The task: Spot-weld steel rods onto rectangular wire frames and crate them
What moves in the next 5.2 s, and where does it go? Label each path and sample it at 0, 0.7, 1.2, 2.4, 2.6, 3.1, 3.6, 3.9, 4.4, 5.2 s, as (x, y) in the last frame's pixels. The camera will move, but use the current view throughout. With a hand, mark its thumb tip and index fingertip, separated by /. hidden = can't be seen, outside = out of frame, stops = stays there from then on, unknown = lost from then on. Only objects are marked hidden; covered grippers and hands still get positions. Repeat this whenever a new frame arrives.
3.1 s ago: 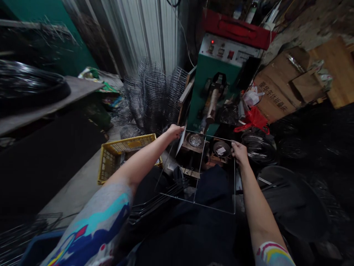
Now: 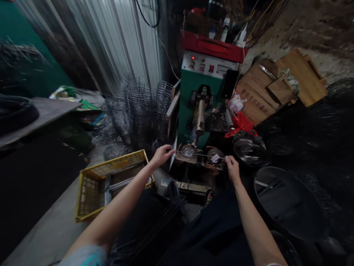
rectangular wire frame with crossbar: (198, 162) (196, 154) (195, 155) (197, 162) (193, 167) (196, 174) (194, 168) (194, 166) (195, 164) (195, 162)
left hand: (176, 151)/(173, 154) (177, 144)/(174, 146) (178, 142)/(174, 145) (174, 152)/(171, 155) (172, 155)/(168, 159) (175, 154)/(173, 158) (176, 147)/(175, 151) (177, 145)/(176, 148) stops
right hand: (227, 157)/(225, 163) (224, 149)/(223, 153) (222, 150)/(221, 155) (223, 158)/(225, 165) (221, 163)/(224, 171) (227, 159)/(228, 166) (223, 154)/(225, 161) (222, 152)/(223, 159) stops

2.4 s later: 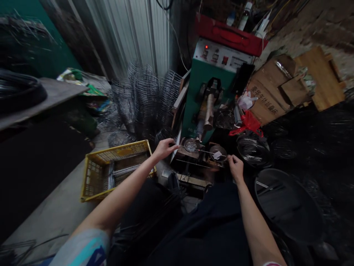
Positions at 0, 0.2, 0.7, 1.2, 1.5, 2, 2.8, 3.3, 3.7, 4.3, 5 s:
rectangular wire frame with crossbar: (201, 157) (197, 162) (199, 169) (198, 163) (198, 161) (199, 159) (199, 157) (200, 155) (200, 153) stops
left hand: (180, 145)/(176, 147) (177, 148)/(172, 152) (180, 147)/(178, 151) (182, 140)/(180, 144) (183, 138)/(181, 141) stops
right hand: (228, 156)/(229, 163) (226, 161)/(228, 169) (232, 158)/(232, 165) (229, 152)/(229, 159) (228, 150)/(227, 157) (227, 149)/(227, 156) (228, 148)/(228, 155) (228, 147)/(227, 153) stops

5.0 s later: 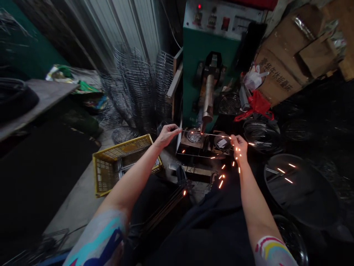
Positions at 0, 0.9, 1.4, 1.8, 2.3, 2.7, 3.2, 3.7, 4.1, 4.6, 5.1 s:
rectangular wire frame with crossbar: (204, 145) (203, 147) (202, 158) (201, 165) (201, 171) (202, 173) (191, 167) (205, 177) (225, 161) (224, 164) (207, 164)
left hand: (183, 129)/(180, 133) (179, 139)/(176, 142) (172, 155)/(170, 156) (169, 165)/(167, 165) (168, 173)/(167, 172) (166, 174)/(165, 175) (167, 158)/(163, 156) (206, 162)/(205, 164) (219, 163)/(219, 163) (214, 152)/(209, 156) (196, 159)/(192, 162)
right hand: (233, 136)/(232, 142) (233, 144)/(232, 148) (236, 161)/(237, 165) (237, 174)/(239, 180) (240, 185)/(243, 191) (240, 186)/(242, 192) (223, 178)/(223, 185) (206, 183)/(205, 177) (300, 234)/(298, 231) (286, 230)/(281, 228) unknown

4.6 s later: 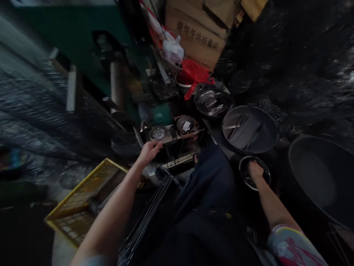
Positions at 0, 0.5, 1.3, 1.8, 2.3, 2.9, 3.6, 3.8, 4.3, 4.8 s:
rectangular wire frame with crossbar: (180, 146) (168, 154) (149, 151) (137, 149) (135, 144) (135, 141) (132, 139) stops
short steel pin: hidden hidden (165, 153) (140, 147) (138, 145) (139, 142) (137, 141) (137, 140) (137, 139) (137, 137)
left hand: (163, 142)/(163, 147) (154, 157)/(151, 162) (132, 166)/(132, 174) (121, 169)/(121, 179) (120, 167)/(120, 177) (122, 166)/(123, 175) (119, 165)/(121, 174) (119, 164)/(121, 174) (120, 163)/(122, 173) (119, 161)/(121, 171)

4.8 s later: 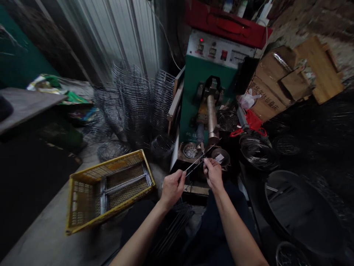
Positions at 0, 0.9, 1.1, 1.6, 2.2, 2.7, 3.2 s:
rectangular wire frame with crossbar: (201, 160) (201, 159) (204, 157) (207, 154) (207, 154) (208, 157) (209, 160)
short steel pin: (204, 158) (203, 157) (206, 158) (210, 155) (210, 152) (210, 152) hidden
left hand: (185, 173)/(181, 183) (186, 170)/(181, 180) (188, 171)/(183, 181) (193, 166)/(189, 174) (193, 164)/(188, 172) stops
right hand: (205, 159)/(205, 164) (205, 157)/(205, 161) (207, 157)/(207, 164) (211, 155)/(213, 160) (211, 152)/(211, 155) (212, 151)/(213, 157) (218, 175)/(220, 184)

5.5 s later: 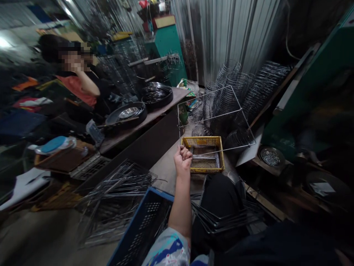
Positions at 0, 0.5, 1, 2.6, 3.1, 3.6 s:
rectangular wire frame with crossbar: (213, 118) (203, 141) (209, 154) hidden (205, 153) (206, 151)
left hand: (178, 142)/(181, 148) (181, 150)/(185, 154) (199, 162)/(197, 163) unknown

